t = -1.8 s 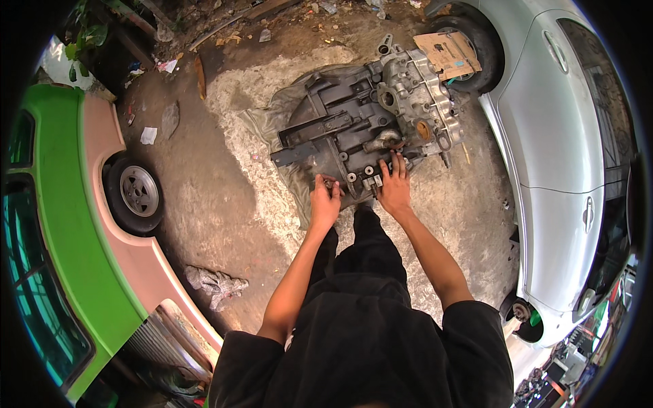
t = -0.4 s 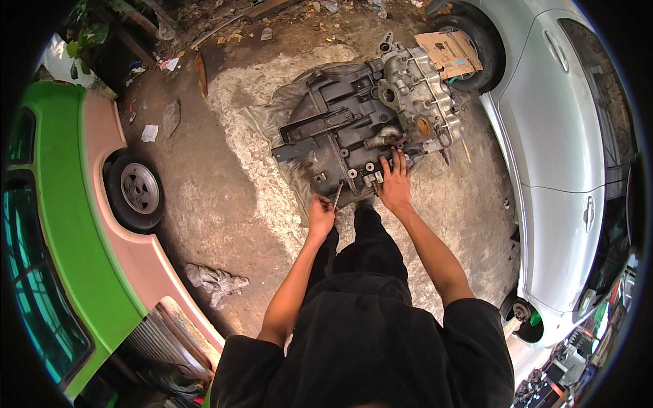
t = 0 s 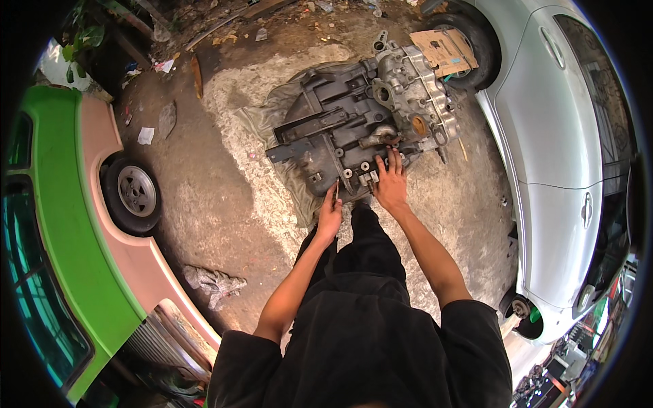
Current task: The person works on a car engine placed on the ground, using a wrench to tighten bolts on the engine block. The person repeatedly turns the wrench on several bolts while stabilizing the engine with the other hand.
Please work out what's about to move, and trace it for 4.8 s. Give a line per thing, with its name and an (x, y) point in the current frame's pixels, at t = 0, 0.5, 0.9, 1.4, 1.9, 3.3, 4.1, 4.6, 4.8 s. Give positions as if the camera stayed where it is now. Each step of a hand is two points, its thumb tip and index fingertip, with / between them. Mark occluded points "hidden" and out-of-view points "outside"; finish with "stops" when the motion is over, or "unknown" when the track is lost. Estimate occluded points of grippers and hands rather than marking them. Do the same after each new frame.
metal wrench: (336, 194) (340, 196) (344, 196) (325, 158) (325, 168) (338, 189) (345, 195) stops
left hand: (340, 202)/(337, 188) (343, 197)/(339, 183) (349, 207)/(346, 189) (327, 155)/(326, 155) (320, 148)/(316, 157) (339, 191)/(343, 193) (346, 203)/(339, 186) (349, 201)/(344, 185) (351, 201)/(346, 189)

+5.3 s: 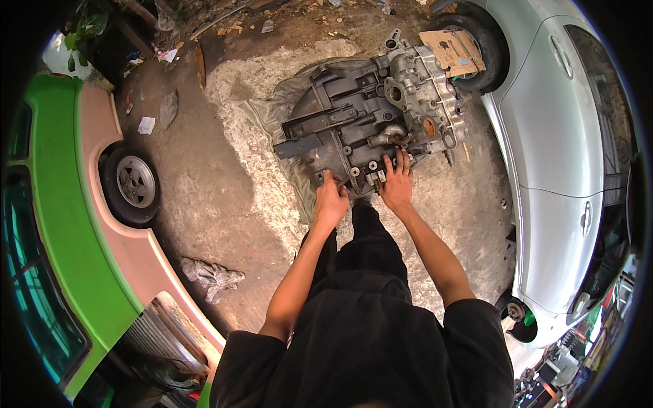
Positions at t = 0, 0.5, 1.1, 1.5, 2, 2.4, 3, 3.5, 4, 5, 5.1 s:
metal wrench: (340, 187) (332, 153) (323, 166) (330, 187) (343, 193) (347, 194) (353, 194) (330, 162) (332, 152) (341, 188) (341, 187)
left hand: (342, 185)/(337, 178) (335, 151)/(330, 153) (318, 163)/(318, 166) (331, 195)/(325, 188) (345, 199)/(343, 189) (356, 208)/(341, 187) (359, 209)/(342, 185) (335, 163)/(332, 165) (334, 149)/(328, 152) (339, 197)/(335, 188) (341, 197)/(338, 188)

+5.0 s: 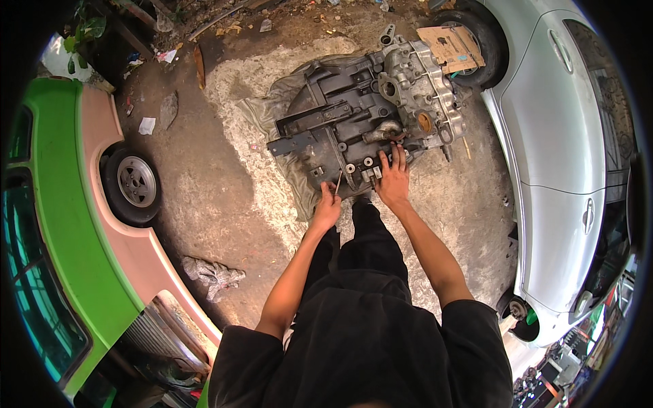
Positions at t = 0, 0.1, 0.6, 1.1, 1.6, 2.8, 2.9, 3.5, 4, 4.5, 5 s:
metal wrench: (338, 185) (338, 184) (344, 189) (348, 190) (325, 159) (325, 157) (320, 157) (338, 185) (344, 189) (350, 190) (325, 149)
left hand: (336, 194)/(332, 185) (338, 194)/(335, 186) (350, 208)/(338, 187) (355, 204)/(344, 188) (333, 158)/(331, 161) (321, 146)/(316, 150) (317, 152)/(315, 155) (336, 196)/(335, 187) (347, 209)/(337, 181) (356, 206)/(345, 181) (329, 150)/(328, 151)

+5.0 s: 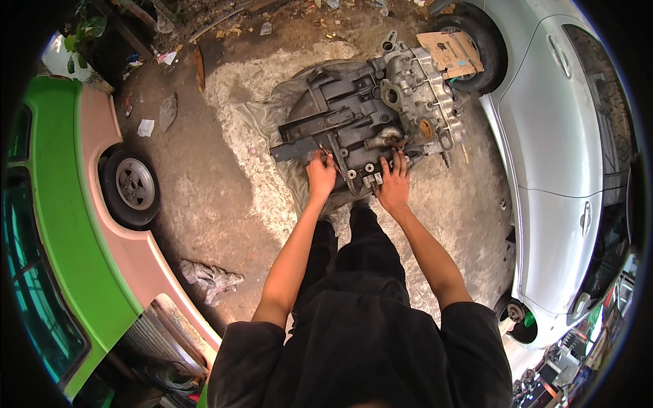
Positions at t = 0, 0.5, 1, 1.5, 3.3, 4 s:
metal wrench: (325, 154) (326, 160) (319, 192) (332, 190) (348, 201) (326, 153)
left hand: (330, 155)/(329, 156) (327, 147)/(320, 148) (320, 190)/(317, 192) (331, 201)/(330, 193) (359, 217)/(345, 185) (330, 149)/(322, 147)

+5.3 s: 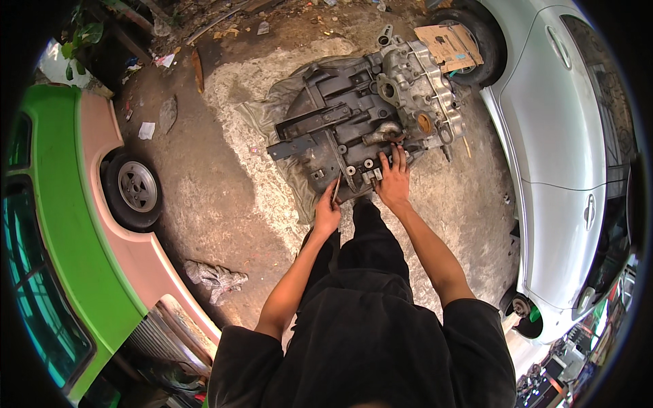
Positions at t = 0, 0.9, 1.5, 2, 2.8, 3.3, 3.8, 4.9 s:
metal wrench: (336, 191) (349, 195) (350, 196) (324, 158) (325, 165) (334, 184) (341, 191) (352, 195)
left hand: (334, 206)/(336, 179) (359, 220)/(342, 181) (361, 219)/(346, 181) (329, 159)/(329, 158) (319, 150)/(311, 147) (333, 195)/(326, 182) (348, 204)/(337, 178) (366, 212)/(344, 182)

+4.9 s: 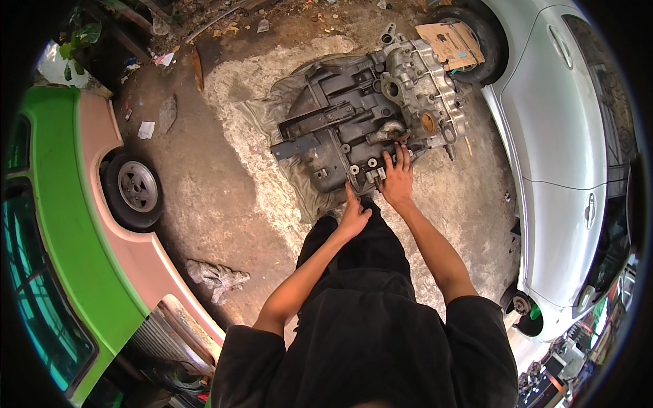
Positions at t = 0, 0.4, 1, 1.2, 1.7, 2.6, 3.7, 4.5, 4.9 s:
metal wrench: (355, 194) (347, 196) (328, 149) (331, 151) (325, 179) (345, 189) (352, 194) (327, 148) (327, 162)
left hand: (369, 211)/(346, 180) (354, 200)/(345, 181) (333, 146)/(326, 143) (333, 146)/(322, 137) (325, 185)/(320, 186) (357, 205)/(349, 187) (360, 208)/(348, 187) (330, 141)/(318, 136) (326, 143)/(313, 134)

